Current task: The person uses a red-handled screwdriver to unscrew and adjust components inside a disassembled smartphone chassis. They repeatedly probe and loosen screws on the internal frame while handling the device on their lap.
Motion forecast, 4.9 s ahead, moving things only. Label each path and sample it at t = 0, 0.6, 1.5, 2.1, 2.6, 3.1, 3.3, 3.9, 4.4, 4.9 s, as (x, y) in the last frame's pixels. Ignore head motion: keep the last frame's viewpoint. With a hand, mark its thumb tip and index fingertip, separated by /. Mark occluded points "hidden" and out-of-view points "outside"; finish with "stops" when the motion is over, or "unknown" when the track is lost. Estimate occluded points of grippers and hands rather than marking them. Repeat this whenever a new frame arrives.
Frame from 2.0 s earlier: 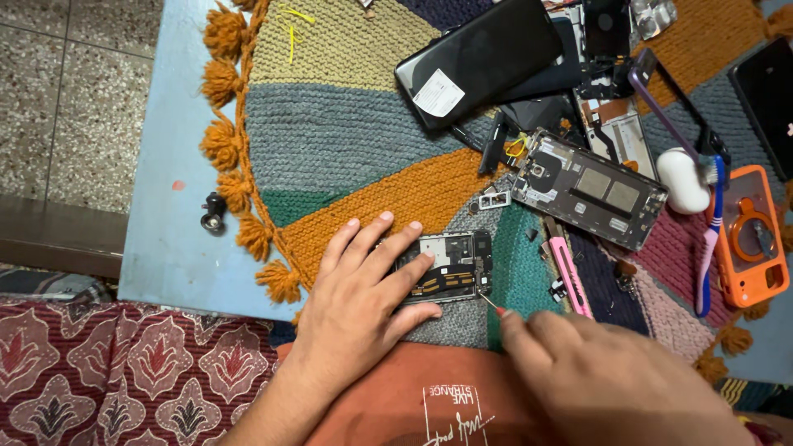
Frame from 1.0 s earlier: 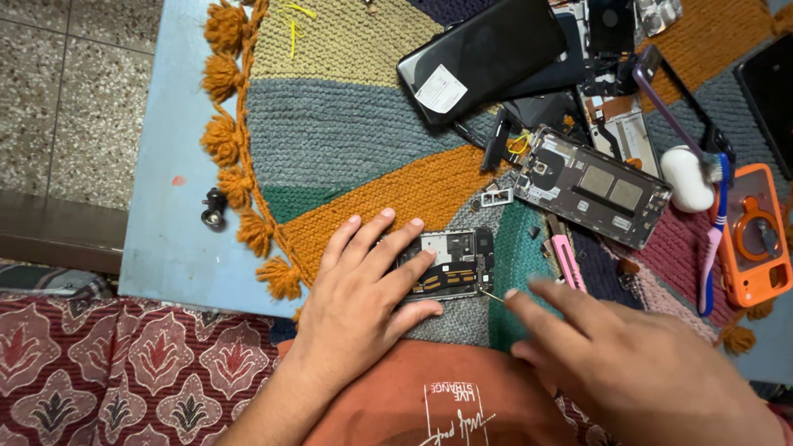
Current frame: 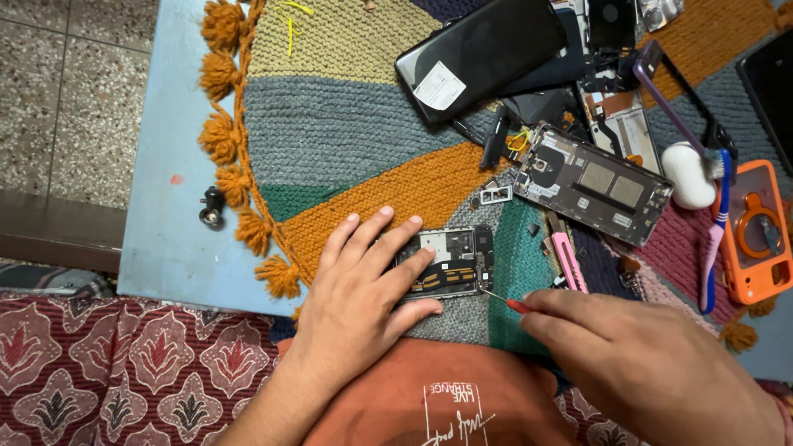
red-handled screwdriver: (518, 306) (519, 297) (527, 277) (534, 266) (531, 274) (526, 275) (527, 276) (473, 284) (525, 279) (522, 278)
left hand: (441, 310)/(427, 254) (447, 301)/(439, 255) (423, 278)/(422, 246) (426, 314)/(412, 254) (426, 311)/(412, 254) unknown
right hand: (562, 360)/(533, 316) (543, 336)/(539, 306) (545, 307)/(543, 279) (548, 294)/(549, 266) (545, 301)/(548, 273) (541, 304)/(545, 277) (543, 306)/(546, 280) (490, 311)/(491, 287) (539, 310)/(542, 279) (533, 307)/(536, 277)

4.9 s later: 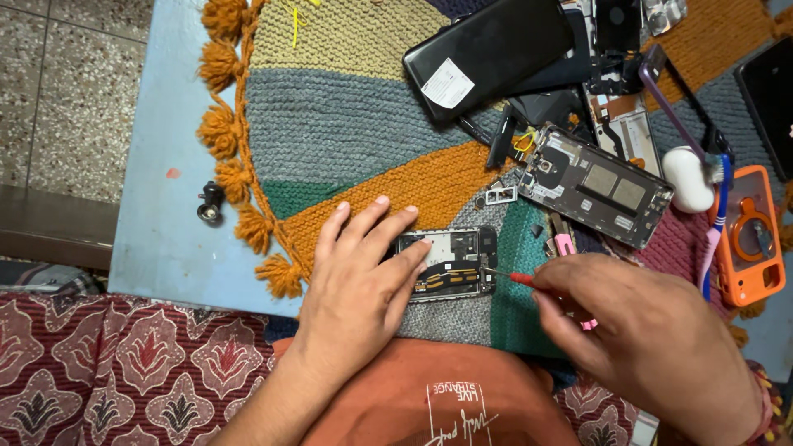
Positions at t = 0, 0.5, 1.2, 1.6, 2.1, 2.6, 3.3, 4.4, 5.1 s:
red-handled screwdriver: (527, 280) (502, 283) (507, 281) (502, 280) (496, 278) (507, 281) (504, 277) (507, 278) (516, 283)
left hand: (418, 273)/(424, 246) (436, 292)/(422, 241) (441, 312)/(424, 241) (440, 312)/(428, 248) (439, 313)/(428, 252) (439, 311)/(428, 255) (440, 311)/(428, 255) (439, 311)/(428, 255) (453, 292)/(451, 257)
right hand: (538, 308)/(541, 279) (533, 343)/(507, 290) (526, 332)/(528, 292) (522, 337)/(517, 292) (530, 339)/(511, 279) (537, 355)/(508, 289) (536, 337)/(517, 284) (537, 328)/(523, 283) (541, 324)/(536, 295)

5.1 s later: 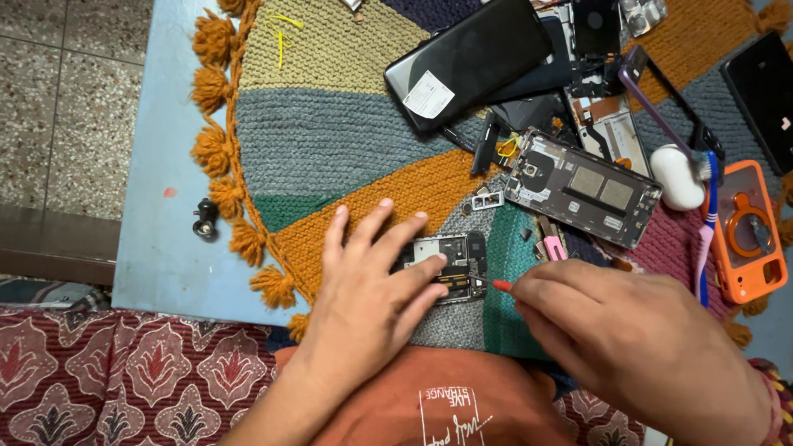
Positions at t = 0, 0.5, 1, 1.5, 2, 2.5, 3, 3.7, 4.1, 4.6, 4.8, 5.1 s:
red-handled screwdriver: (504, 286) (507, 286) (510, 284) (510, 282) (517, 285) (497, 281) (507, 283) (514, 285) (488, 292) (530, 290) (538, 294) (533, 320)
left hand: (443, 297)/(439, 262) (435, 314)/(426, 269) stops
right hand: (529, 326)/(524, 298) (529, 322)/(521, 294) (533, 319)/(527, 293) (530, 316)/(527, 292) (522, 311)/(527, 286) (514, 322)/(506, 285) (523, 320)/(507, 275) (540, 325)/(529, 293) (512, 331)/(506, 301) (531, 312)/(540, 288) (543, 308)/(554, 286) (540, 329)/(550, 309)

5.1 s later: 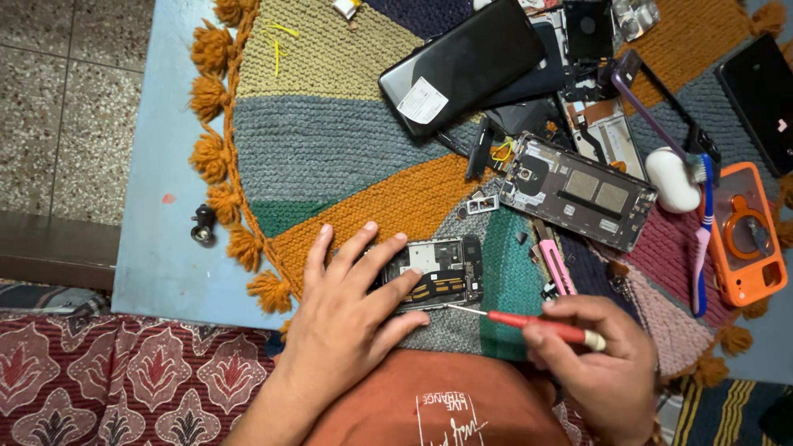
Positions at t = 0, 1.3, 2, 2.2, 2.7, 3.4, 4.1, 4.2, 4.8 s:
red-handled screwdriver: (530, 323) (542, 297) (542, 299) (523, 298) (547, 290) (543, 292) stops
left hand: (425, 321)/(414, 277) (427, 317)/(415, 274) (431, 313)/(420, 273) (437, 294)/(435, 269) (435, 287)/(435, 271) (446, 294)/(449, 273) (451, 290)/(450, 271) stops
right hand: (537, 333)/(547, 312) (548, 300)/(559, 290) (548, 303)/(556, 293) (526, 303)/(534, 291) (552, 294)/(559, 286) (546, 294)/(557, 289) (546, 288)/(556, 280) stops

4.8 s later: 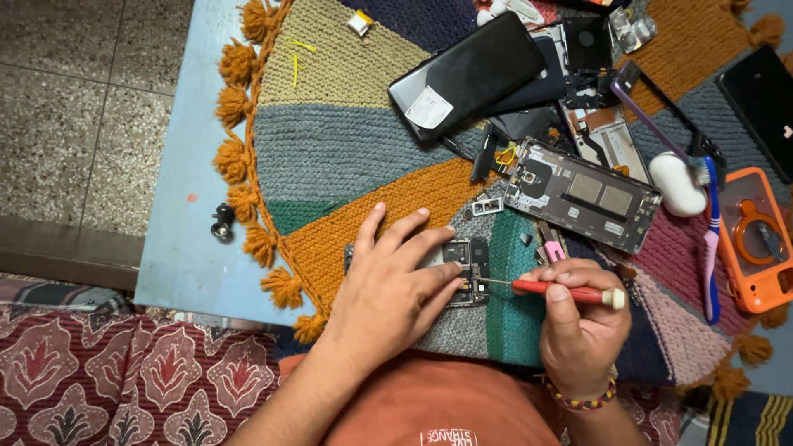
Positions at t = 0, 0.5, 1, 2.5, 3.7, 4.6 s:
red-handled screwdriver: (549, 289) (548, 295) (549, 297) (554, 295) (559, 259) (547, 258)
open smartphone chassis with ribbon cables: (434, 270) (435, 269) (439, 266) (438, 230) (432, 232) (432, 232)
left hand: (456, 288)/(456, 269) (454, 288)/(455, 268) (456, 287)/(454, 268) (444, 226)/(448, 207) (435, 234)/(445, 213) (435, 235)/(443, 214)
right hand: (554, 288)/(564, 282) (549, 295)/(561, 287) (549, 297)/(557, 295) (561, 297)/(589, 279) (550, 279)/(605, 231) (539, 278)/(578, 230)

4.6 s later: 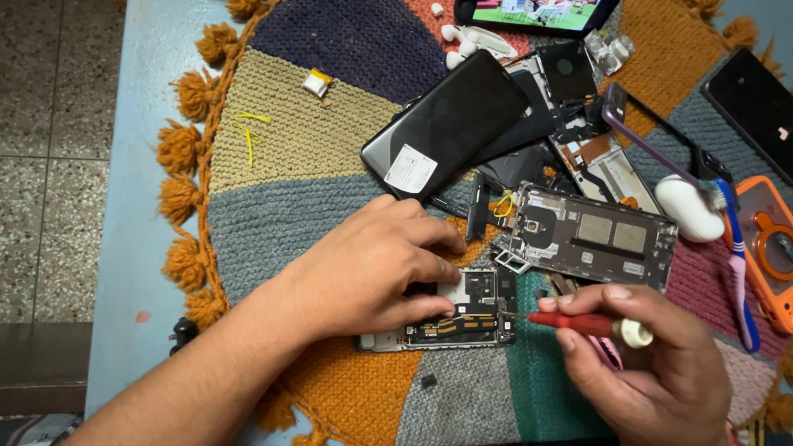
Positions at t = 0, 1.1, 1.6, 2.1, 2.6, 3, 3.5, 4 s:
red-handled screwdriver: (577, 322) (532, 326) (558, 330) (529, 324) (533, 326) (551, 327) stops
right hand: (570, 343)/(610, 289) (563, 377)/(554, 340) (559, 372)/(542, 308) (561, 376)/(541, 324) (567, 377)/(546, 331) (577, 372)/(566, 354) (569, 367)/(566, 341) (577, 370)/(572, 351)

